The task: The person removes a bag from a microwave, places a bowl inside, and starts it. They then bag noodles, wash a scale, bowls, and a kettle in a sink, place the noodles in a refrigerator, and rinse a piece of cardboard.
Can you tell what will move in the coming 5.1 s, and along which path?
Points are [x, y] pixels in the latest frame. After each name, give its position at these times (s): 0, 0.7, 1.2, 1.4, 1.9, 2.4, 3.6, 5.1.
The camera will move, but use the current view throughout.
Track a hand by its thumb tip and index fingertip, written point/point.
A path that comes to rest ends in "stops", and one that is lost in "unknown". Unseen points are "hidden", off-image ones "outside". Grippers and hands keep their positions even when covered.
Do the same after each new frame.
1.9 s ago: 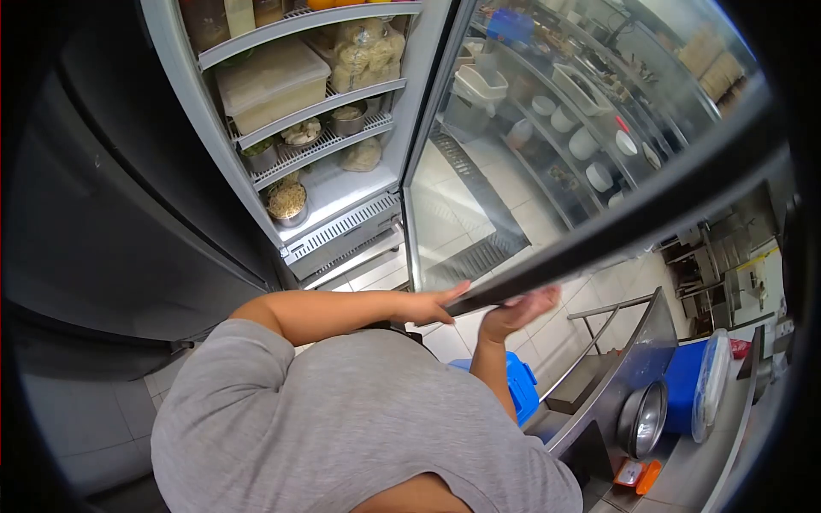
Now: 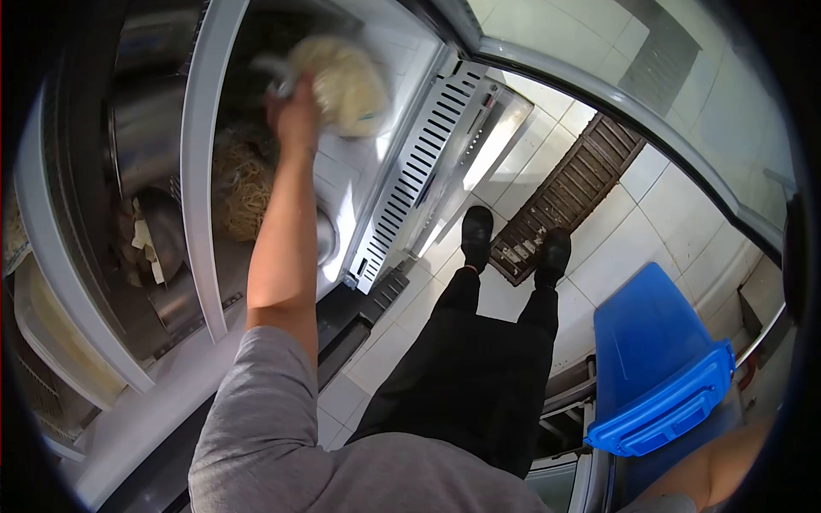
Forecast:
glass refrigerator door: [654, 83] [635, 67] [640, 55] [644, 51] [657, 68] hidden [52, 188] hidden
knotted clear bag of noodles: [339, 85] [353, 72] [353, 72] [353, 72] hidden hidden hidden hidden
left hand: [309, 66]/[274, 79] [255, 34]/[266, 30] [227, 132]/[230, 129] [400, 117]/[403, 86] [295, 31]/[288, 17] [529, 428]/[552, 426] [394, 384]/[383, 359] unknown

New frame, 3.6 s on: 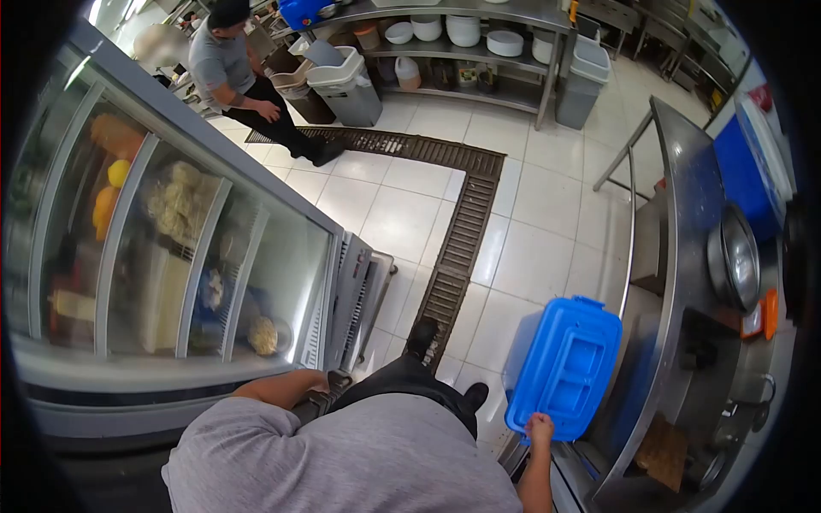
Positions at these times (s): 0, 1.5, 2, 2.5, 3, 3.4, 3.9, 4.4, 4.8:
steel kettle with black handle: [699, 353] [699, 353] [699, 353] [699, 353] [699, 353] [699, 353] [700, 357] [673, 371] [639, 405]
black kettle lid: hidden hidden hidden [714, 354] [720, 354] [733, 304] stops
left hand: [327, 391]/[320, 383] [595, 141]/[590, 141] [725, 232]/[735, 236] [720, 232]/[724, 239] stops
right hand: [531, 415]/[531, 412] [654, 313]/[652, 315] [707, 347]/[707, 350] [714, 362]/[715, 364] [724, 348]/[732, 352] [741, 326]/[746, 339] [701, 358]/[697, 367] [700, 368]/[698, 369] [664, 390]/[661, 394]

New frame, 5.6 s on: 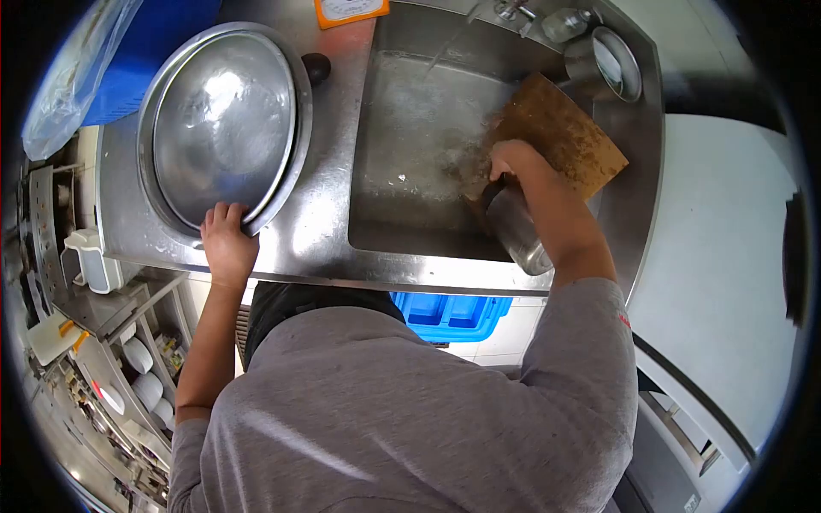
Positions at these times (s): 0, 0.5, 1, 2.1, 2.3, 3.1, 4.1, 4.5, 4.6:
stacked steel bowls: [226, 132] [219, 140] [219, 140] [205, 153] [194, 166] [142, 179] stops
steel kettle with black handle: [517, 226] [491, 186] [500, 219] [606, 230] [536, 245] [264, 129] stops
wet brown cardboard piece: [561, 141] [561, 141] [561, 141] [561, 141] [561, 141] [561, 141] [428, 214] [422, 212] [413, 208]
left hand: [247, 222]/[244, 204] [401, 199]/[414, 170] [359, 233]/[367, 213] [190, 239]/[195, 230] [178, 246]/[181, 238] [215, 256]/[227, 250] [402, 219]/[417, 216] [395, 203]/[409, 199] [384, 207]/[399, 202]
right hand: [493, 178]/[509, 170] [504, 194]/[520, 180] [475, 175]/[484, 161] [516, 176]/[526, 169] [511, 179]/[524, 160] [544, 154]/[576, 154] [519, 32]/[532, 31] [456, 130]/[457, 130] [444, 143]/[444, 142]

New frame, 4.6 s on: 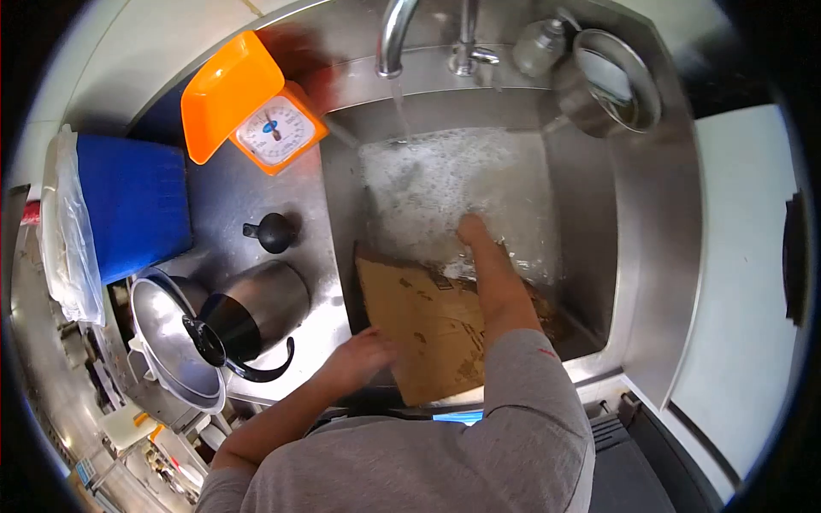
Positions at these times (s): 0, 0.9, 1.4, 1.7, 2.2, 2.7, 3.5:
wet brown cardboard piece: [430, 327] [427, 324] [459, 357] outside outside [249, 498] [286, 507]
left hand: [381, 362]/[394, 356] [375, 363]/[389, 354] [387, 440]/[394, 432] unknown
right hand: [460, 225]/[462, 223] [462, 227]/[465, 225] [728, 284]/[725, 250] unknown

